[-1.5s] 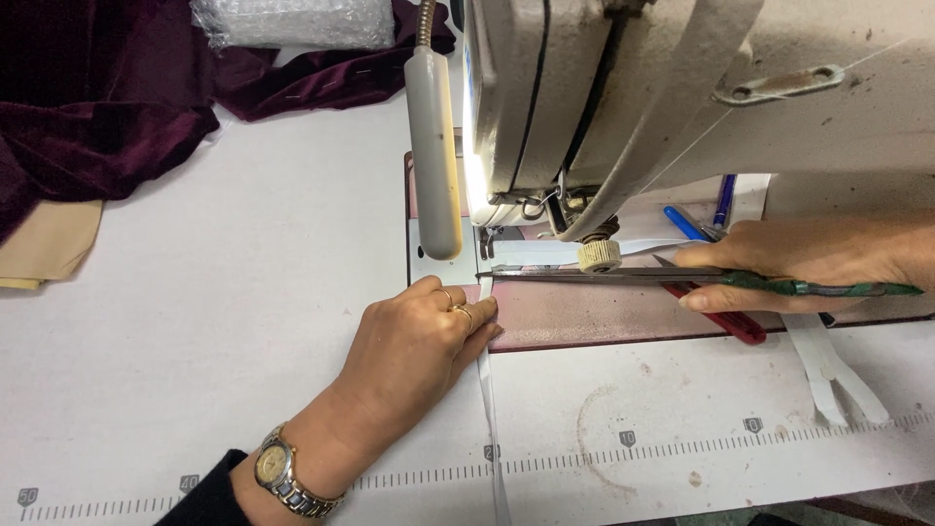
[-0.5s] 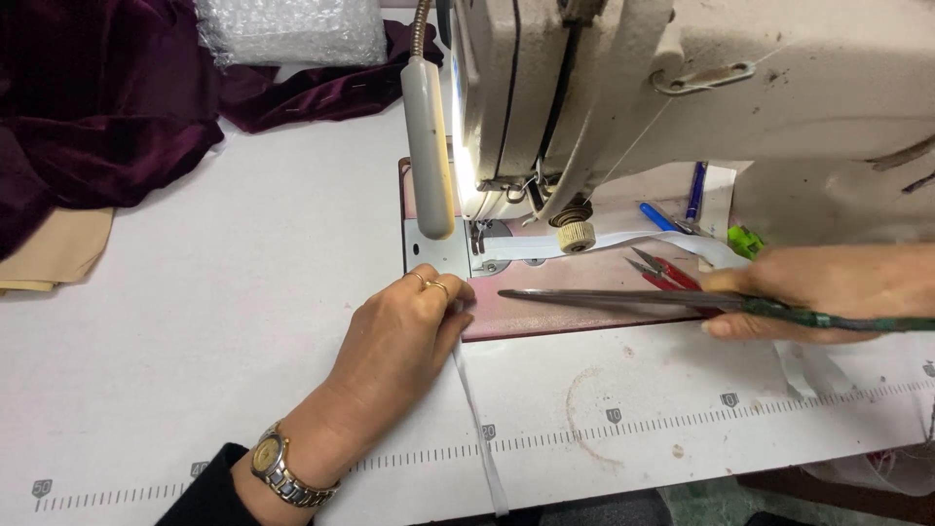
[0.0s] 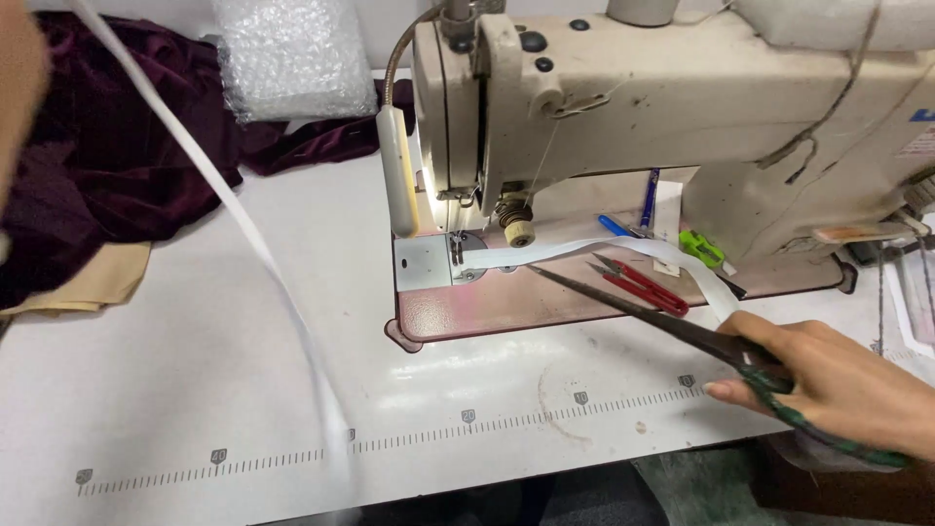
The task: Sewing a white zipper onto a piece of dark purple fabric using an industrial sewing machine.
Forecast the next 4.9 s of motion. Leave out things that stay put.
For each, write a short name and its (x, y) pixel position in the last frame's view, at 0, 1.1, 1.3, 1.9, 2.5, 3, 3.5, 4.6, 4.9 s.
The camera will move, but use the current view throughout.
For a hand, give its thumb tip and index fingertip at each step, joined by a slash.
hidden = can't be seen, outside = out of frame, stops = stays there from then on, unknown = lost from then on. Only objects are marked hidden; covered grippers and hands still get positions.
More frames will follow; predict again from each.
large green-handled scissors: (730, 354) (451, 352) (398, 370) (389, 375) stops
narrow white fabric strip: (241, 219) (191, 157) stops
left hand: (223, 95)/(238, 93) (432, 252)/(428, 257) (442, 265)/(437, 264) (439, 270)/(440, 266) stops
right hand: (710, 390)/(729, 372) (474, 385)/(445, 332) (418, 401)/(401, 345) (485, 276)/(486, 278) (473, 268)/(463, 266) stops

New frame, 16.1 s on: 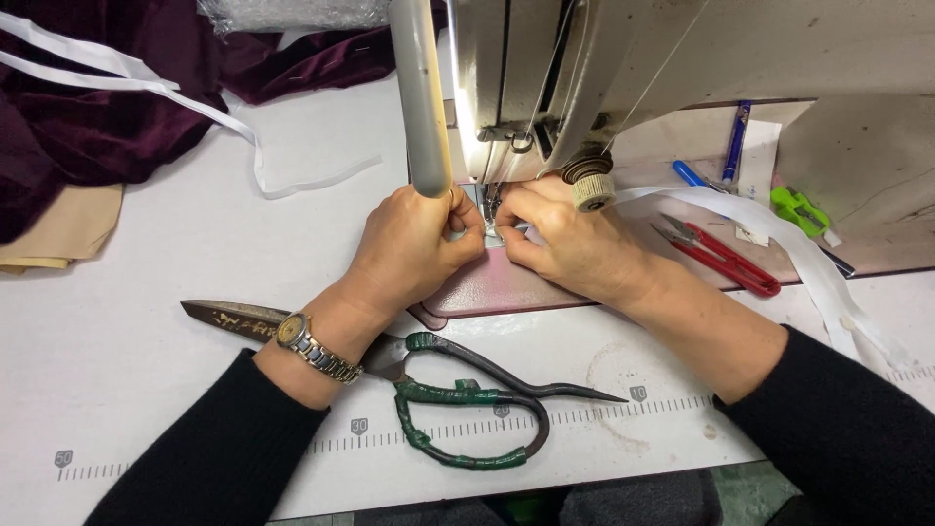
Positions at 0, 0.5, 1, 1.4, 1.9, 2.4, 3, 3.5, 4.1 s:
left hand: (487, 232)/(468, 237) (479, 233)/(469, 237) (479, 235)/(471, 234) (480, 233)/(473, 215) (481, 233)/(470, 221) (474, 235)/(471, 225) (482, 235)/(471, 235) stops
right hand: (498, 226)/(512, 230) (501, 222)/(519, 230) (511, 226)/(506, 228) (491, 236)/(492, 231) (489, 233)/(500, 235) (492, 233)/(502, 232) (509, 232)/(503, 223) (510, 238)/(494, 239) (514, 230)/(503, 224)

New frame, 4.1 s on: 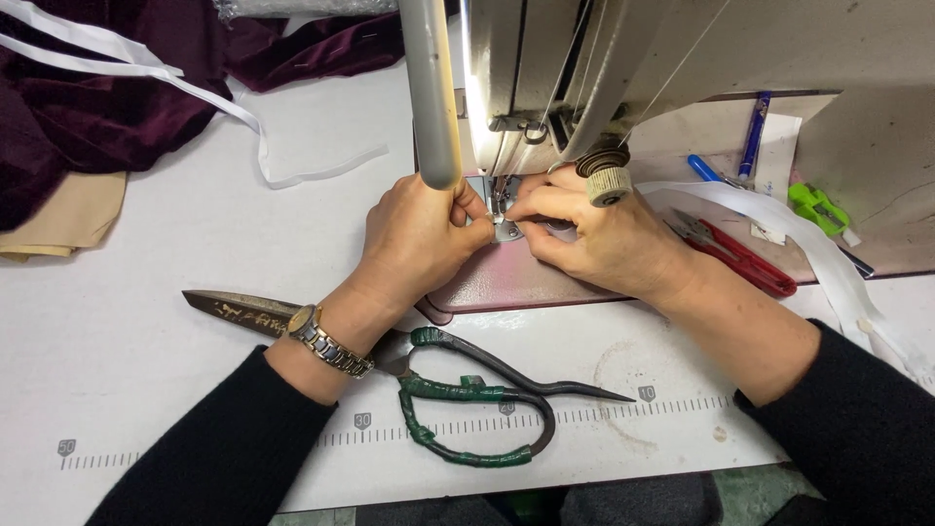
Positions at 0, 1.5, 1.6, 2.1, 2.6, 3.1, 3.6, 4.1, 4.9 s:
right hand: (524, 224)/(512, 217) (510, 233)/(506, 237) (509, 231)/(506, 234) (515, 235)/(511, 240) (526, 242)/(507, 240) (520, 240)/(505, 236) (513, 222)/(517, 224) (507, 217)/(516, 222) (515, 233)/(517, 239)

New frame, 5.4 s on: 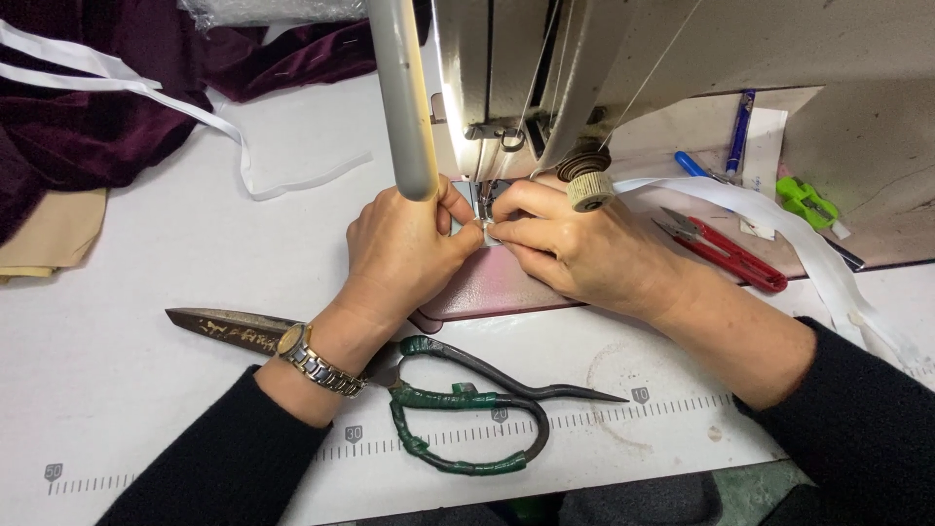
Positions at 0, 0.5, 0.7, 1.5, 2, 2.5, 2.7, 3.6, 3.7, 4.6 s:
right hand: (508, 237)/(501, 243) (498, 224)/(506, 234) (498, 220)/(511, 235) (500, 225)/(502, 232) (505, 228)/(499, 235) (501, 220)/(510, 231) (499, 225)/(510, 234) (502, 229)/(506, 238) (503, 230)/(505, 238) (515, 228)/(495, 230)

